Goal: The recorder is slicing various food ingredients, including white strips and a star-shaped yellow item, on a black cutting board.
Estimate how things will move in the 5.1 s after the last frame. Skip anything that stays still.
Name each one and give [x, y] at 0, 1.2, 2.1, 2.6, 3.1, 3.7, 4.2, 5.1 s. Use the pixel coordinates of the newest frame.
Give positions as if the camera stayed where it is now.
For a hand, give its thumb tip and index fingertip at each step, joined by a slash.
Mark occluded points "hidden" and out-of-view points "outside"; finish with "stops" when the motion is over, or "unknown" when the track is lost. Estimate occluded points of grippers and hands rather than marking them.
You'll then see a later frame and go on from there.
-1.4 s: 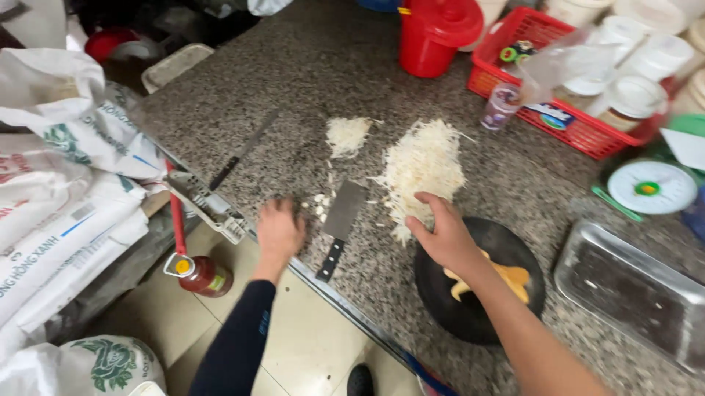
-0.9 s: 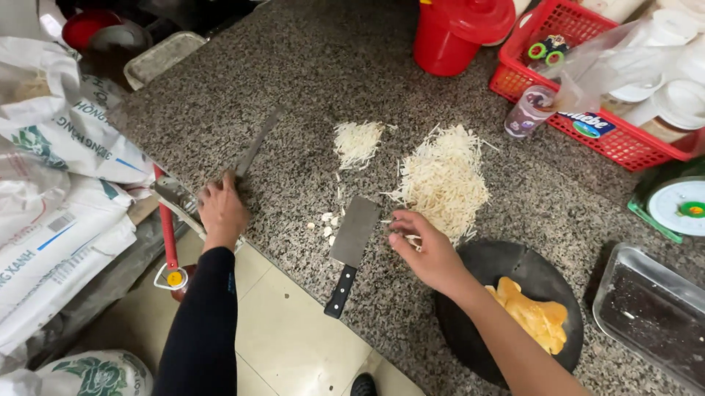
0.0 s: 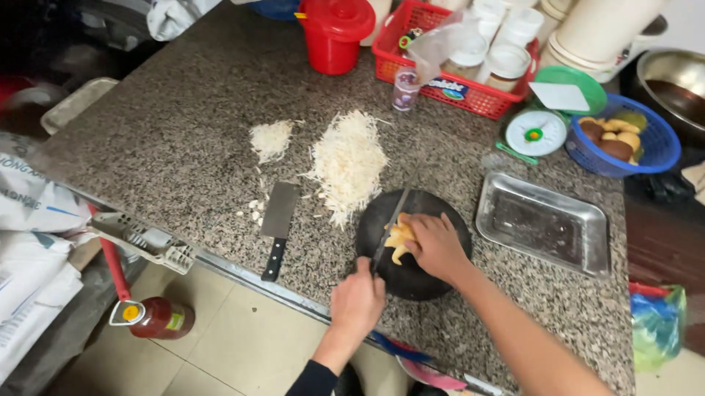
long thin knife with black handle: [388, 233] [400, 244] [398, 243] [393, 253] [388, 261] [386, 250] [399, 246] [390, 261]
left hand: [378, 276]/[366, 267] [392, 288]/[381, 289] [389, 287]/[381, 282] [381, 303]/[374, 298] [373, 326]/[364, 319] [377, 296]/[367, 298] [394, 290]/[383, 291] [381, 313]/[372, 304]
right hand: [406, 244]/[407, 217] [412, 226]/[411, 217] [409, 227]/[410, 217] [409, 227]/[409, 218] [408, 228]/[408, 218] stops

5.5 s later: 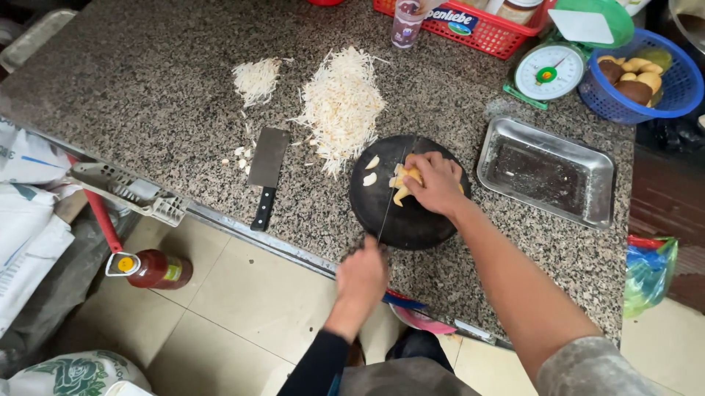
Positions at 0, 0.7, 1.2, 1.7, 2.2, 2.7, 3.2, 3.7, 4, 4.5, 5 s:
long thin knife with black handle: [390, 205] [380, 209] [397, 194] [395, 201] [394, 193] [387, 207] [353, 204] [398, 194] stops
left hand: [377, 260]/[368, 252] [367, 261]/[357, 255] [387, 245]/[378, 244] [385, 253]/[375, 252] [385, 243]/[376, 239] [375, 262]/[368, 258] [348, 251]/[339, 248] [394, 248]/[382, 247] [392, 252]/[381, 247] [386, 248]/[377, 242] [384, 248]/[376, 243]

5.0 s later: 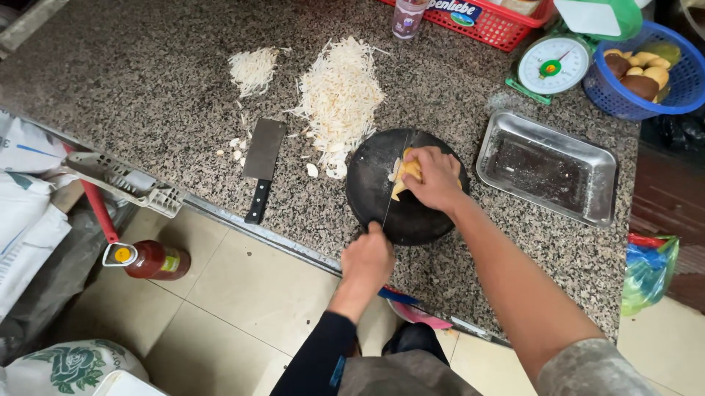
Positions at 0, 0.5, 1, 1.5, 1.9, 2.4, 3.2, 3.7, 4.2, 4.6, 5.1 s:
long thin knife with black handle: [393, 189] [386, 211] [378, 214] [399, 190] [398, 191] [395, 192] [393, 195] [391, 195] [384, 212] [379, 200] [398, 189]
left hand: [382, 243]/[374, 237] [373, 267]/[364, 259] [368, 268]/[355, 267] [389, 245]/[379, 244] [390, 245]/[381, 246] [386, 250]/[376, 246] [381, 249]/[373, 244] [383, 252]/[374, 242] [373, 271]/[362, 257] [369, 250]/[359, 245] [389, 243]/[380, 243]

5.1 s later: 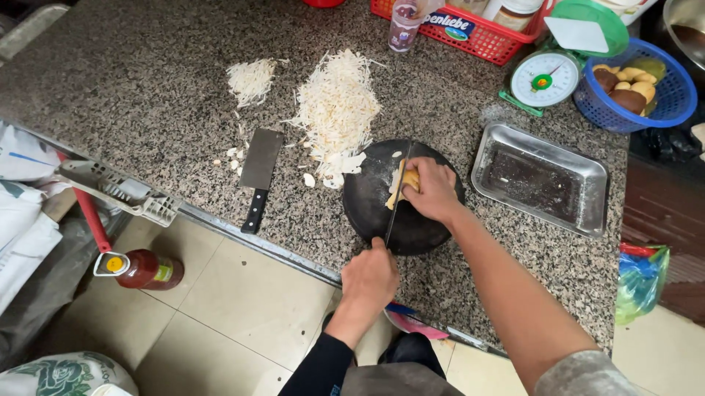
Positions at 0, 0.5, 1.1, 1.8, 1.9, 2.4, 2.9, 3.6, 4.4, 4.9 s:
long thin knife with black handle: [397, 200] [389, 201] [393, 197] [395, 198] [396, 198] [396, 198] [396, 193] [391, 204] [388, 202] [380, 207]
left hand: [388, 254]/[379, 254] [380, 251]/[369, 254] [388, 244]/[377, 247] [389, 245]/[379, 250] [390, 245]/[380, 250] [387, 254]/[377, 254] [389, 243]/[380, 240] [378, 257]/[370, 254] [377, 253]/[370, 253] [366, 264]/[356, 257]

